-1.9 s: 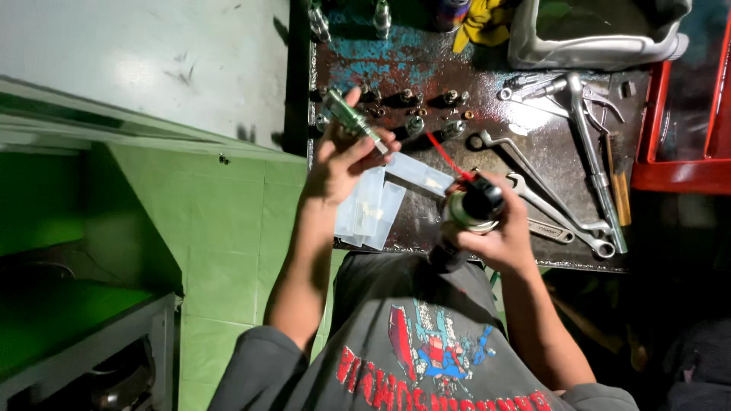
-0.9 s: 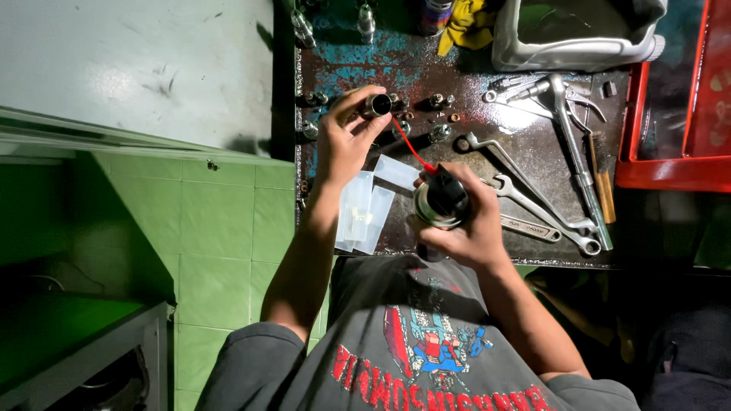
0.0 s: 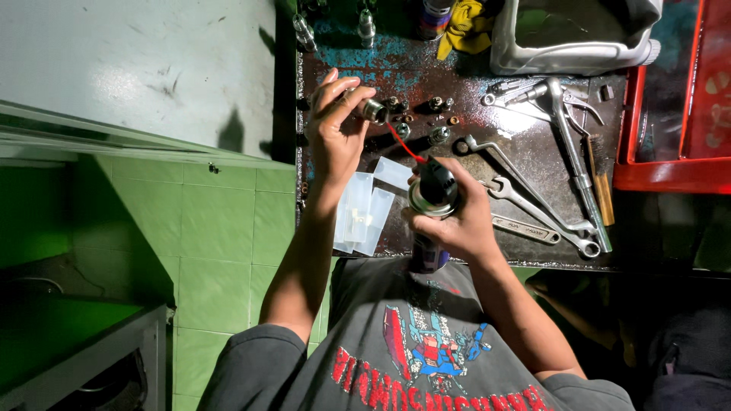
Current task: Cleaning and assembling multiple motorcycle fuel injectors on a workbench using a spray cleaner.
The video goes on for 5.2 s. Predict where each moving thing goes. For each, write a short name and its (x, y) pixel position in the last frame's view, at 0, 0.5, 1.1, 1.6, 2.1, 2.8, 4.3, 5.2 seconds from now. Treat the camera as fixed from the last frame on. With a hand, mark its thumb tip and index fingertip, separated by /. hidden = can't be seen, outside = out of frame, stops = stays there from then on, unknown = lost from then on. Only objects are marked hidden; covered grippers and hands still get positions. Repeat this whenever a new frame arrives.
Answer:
silver metal fuel injector: (371, 110) (378, 108) (370, 104) (365, 95) (358, 106) (362, 110) stops
left hand: (368, 99)/(372, 89) (380, 129)/(375, 92) (366, 116)/(379, 88) (378, 105)/(364, 85) (366, 106)/(370, 104) (369, 107)/(375, 105) (379, 107)/(374, 105) (380, 109)/(379, 107)
right hand: (408, 213)/(421, 170) (412, 212)/(418, 165) (414, 220)/(418, 176) (408, 212)/(414, 168) (407, 220)/(413, 178) (402, 221)/(406, 178) (417, 215)/(426, 171) (419, 211)/(426, 171)

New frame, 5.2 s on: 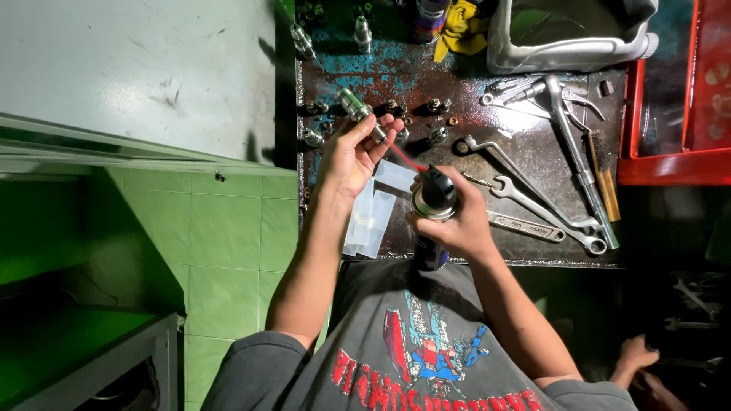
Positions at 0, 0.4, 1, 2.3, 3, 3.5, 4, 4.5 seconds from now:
spray can with black cap and red straw: (434, 202) (453, 209) (430, 207) (443, 205) (476, 214) (475, 220) (464, 226) (418, 221)
silver metal fuel injector: (361, 114) (337, 100) (358, 111) (367, 108) (356, 137) (353, 134) (353, 134) hidden
silver metal fuel injector: (312, 138) (312, 138) (312, 138) (312, 138) (310, 133) (309, 130) (298, 140) (341, 118)
left hand: (375, 115)/(374, 113) (349, 106)/(347, 105) (366, 118)/(368, 120) (380, 122)/(370, 117) (351, 143)/(351, 136) (331, 137)/(328, 112) (280, 148)/(283, 153) (354, 140)/(358, 108)
right hand: (415, 216)/(421, 176) (431, 221)/(444, 178) (413, 222)/(423, 180) (423, 219)/(433, 179) (450, 223)/(470, 183) (450, 229)/(471, 189) (440, 235)/(456, 194) (397, 243)/(409, 195)

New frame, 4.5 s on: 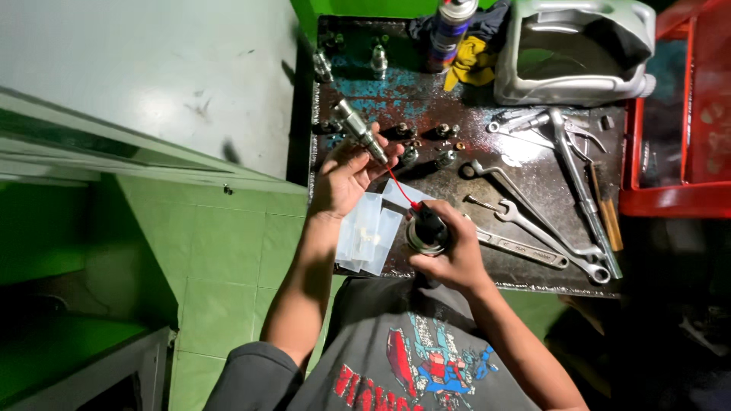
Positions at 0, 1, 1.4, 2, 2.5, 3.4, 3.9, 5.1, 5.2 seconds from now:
spray can with black cap and red straw: (428, 234) (442, 231) (437, 230) (440, 226) (430, 223) (426, 227) (432, 225) (439, 224) (438, 225)
silver metal fuel injector: (361, 131) (378, 147) (380, 150) (374, 136) (372, 127) (366, 138) (371, 138) stops
left hand: (370, 154)/(375, 124) (389, 152)/(389, 133) (383, 147)/(391, 138) (389, 146)/(383, 132) (388, 139)/(378, 131) (377, 141)/(379, 137) (379, 142)/(383, 137) (385, 139)/(389, 134) (385, 139)/(388, 135)
right hand: (407, 256)/(421, 209) (424, 250)/(437, 202) (418, 249)/(423, 203) (426, 242)/(433, 198) (413, 241)/(420, 197) (408, 244)/(416, 203) (413, 241)/(419, 199) (422, 239)/(428, 198) (421, 240)/(429, 199)

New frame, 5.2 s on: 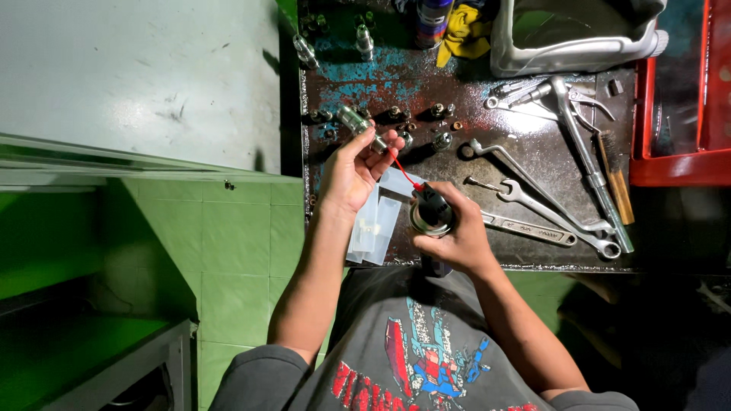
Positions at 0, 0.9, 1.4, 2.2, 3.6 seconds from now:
spray can with black cap and red straw: (433, 217) (436, 218) (446, 213) (459, 218) (482, 215)
silver metal fuel injector: (361, 128) (363, 128) (367, 128) (330, 101) hidden
left hand: (373, 129)/(376, 124) (377, 129)/(379, 125) (380, 134)/(382, 122) (342, 114)/(335, 105) (358, 44)/(361, 53)
right hand: (417, 234)/(421, 191) (420, 234)/(424, 193) (431, 228)/(437, 188) (444, 235)/(458, 191) (463, 229)/(478, 186)

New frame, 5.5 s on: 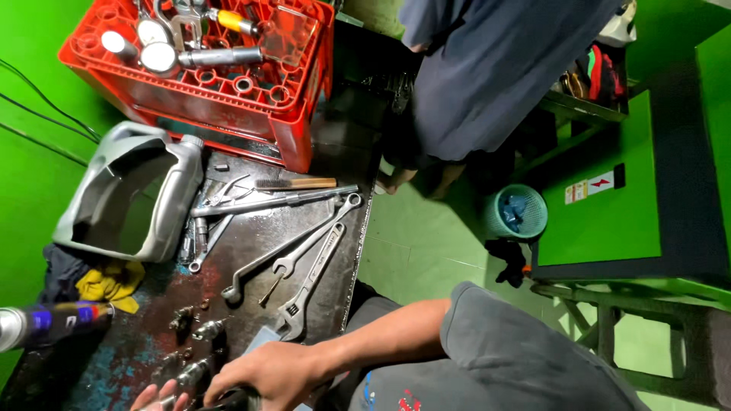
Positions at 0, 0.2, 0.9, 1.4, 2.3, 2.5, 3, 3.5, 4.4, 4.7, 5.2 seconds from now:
spray can with black cap and red straw: (238, 402) outside (263, 377) (289, 345) (560, 254) (596, 247) (516, 241) (365, 296) (430, 289) (542, 299) (628, 302)
silver metal fuel injector: hidden outside (155, 392) (169, 358) (470, 164) (507, 160) (440, 149) (270, 238) (351, 185) (510, 163) (594, 178)
right hand: outside/(206, 404) outside/(208, 409) (273, 405)/(233, 381) (310, 390)/(269, 334) (543, 263)/(549, 235) (577, 253)/(584, 229) (490, 251)/(501, 218) (347, 318)/(342, 275) (408, 302)/(416, 265) (513, 298)/(537, 275) (594, 296)/(627, 275)

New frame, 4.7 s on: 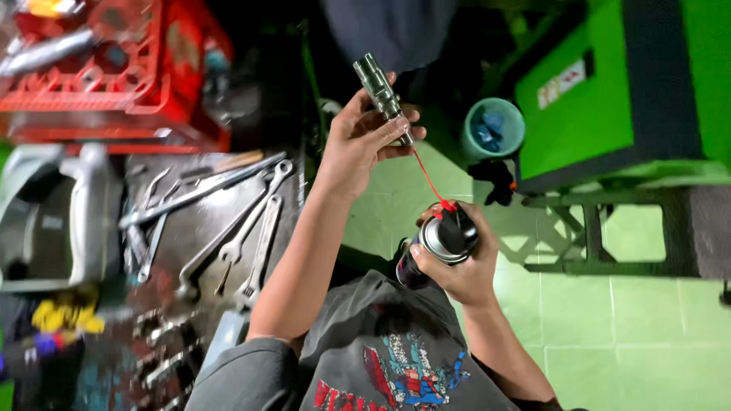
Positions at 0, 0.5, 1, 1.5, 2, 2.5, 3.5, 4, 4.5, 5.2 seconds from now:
spray can with black cap and red straw: (443, 240) (538, 222) (468, 197) (329, 244) (256, 285) (229, 292) (226, 326) (203, 341) (204, 350) (208, 309)
silver metal fuel injector: (383, 97) (491, 89) (374, 97) (189, 193) (85, 275) (75, 294) outside (61, 410) outside outside
silver metal fuel injector: outside outside outside outside outside outside outside outside outside (81, 326)
left hand: (407, 120)/(394, 79) (513, 93)/(502, 93) (391, 94)/(385, 95) (206, 183)/(210, 172) (102, 260)/(115, 249) (91, 280)/(101, 270) outside (75, 403)/(69, 401) outside (101, 318)/(86, 297)
right hand: (414, 245)/(436, 215) (503, 223)/(536, 193) (438, 212)/(451, 169) (314, 268)/(305, 223) (245, 316)/(225, 272) (216, 311)/(197, 275) (230, 349)/(202, 314) (209, 365)/(178, 335) (212, 376)/(175, 351) (214, 337)/(180, 303)

